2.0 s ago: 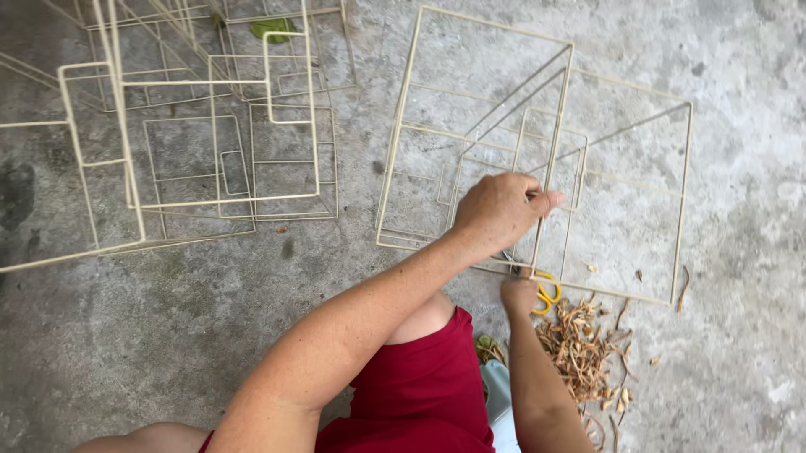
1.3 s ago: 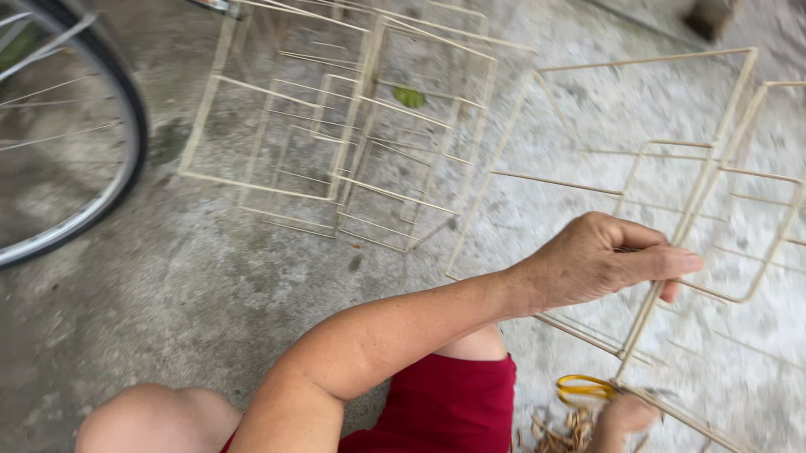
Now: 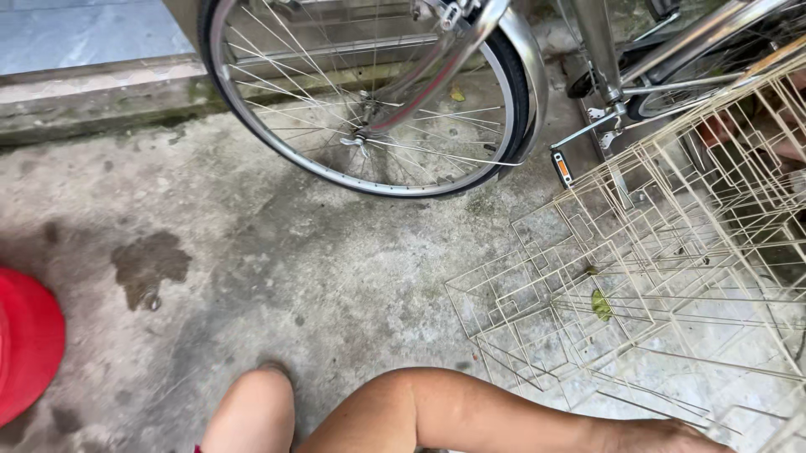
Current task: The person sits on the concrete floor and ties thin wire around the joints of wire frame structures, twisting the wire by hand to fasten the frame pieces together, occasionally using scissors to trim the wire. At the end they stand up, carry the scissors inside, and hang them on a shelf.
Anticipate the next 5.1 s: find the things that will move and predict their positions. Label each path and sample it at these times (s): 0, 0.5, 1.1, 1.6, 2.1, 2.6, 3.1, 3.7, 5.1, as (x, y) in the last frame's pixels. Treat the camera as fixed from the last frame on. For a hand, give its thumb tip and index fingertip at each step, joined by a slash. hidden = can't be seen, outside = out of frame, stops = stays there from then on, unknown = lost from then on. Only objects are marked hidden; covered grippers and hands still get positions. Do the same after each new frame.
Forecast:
cream wire box frame: (712, 340) (763, 399) outside hidden hidden hidden outside outside outside
yellow-handled scissors: hidden hidden outside (7, 423) outside outside outside outside outside
left hand: (738, 452)/outside outside outside unknown
right hand: (597, 398)/(589, 390) (545, 434)/(533, 427) outside/(406, 438) (138, 220)/(145, 202) outside outside outside outside outside

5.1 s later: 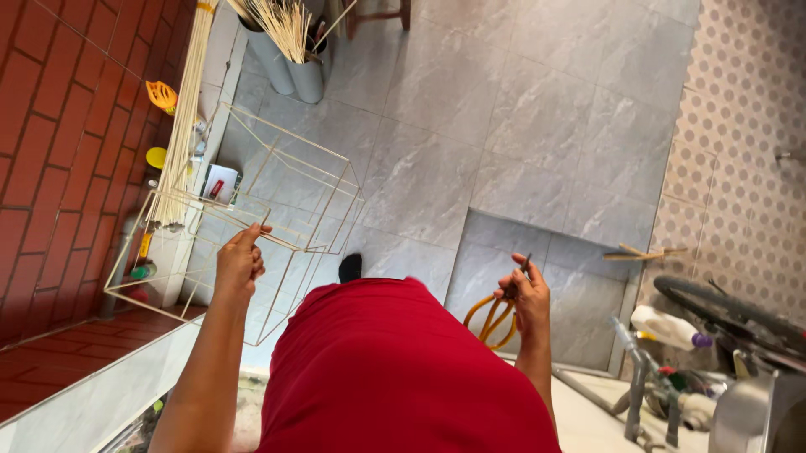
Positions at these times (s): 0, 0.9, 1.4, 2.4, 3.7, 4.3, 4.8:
cream wire box frame: (239, 226) (355, 102) (378, 58) (408, 80) (375, 80) (378, 73) (378, 73)
yellow-handled scissors: (500, 311) (596, 106) (625, 17) outside outside outside outside
reddish-brown wooden stool: (378, 10) (378, 10) (378, 10) (378, 10) outside outside outside
left hand: (258, 224)/(269, 230) (363, 85)/(370, 93) (392, 41)/(396, 47) (424, 77)/(427, 84) (398, 88)/(398, 96) (407, 78)/(418, 86) (448, 28)/(466, 33)
right hand: (517, 269)/(514, 256) (610, 59)/(601, 54) outside outside outside outside outside

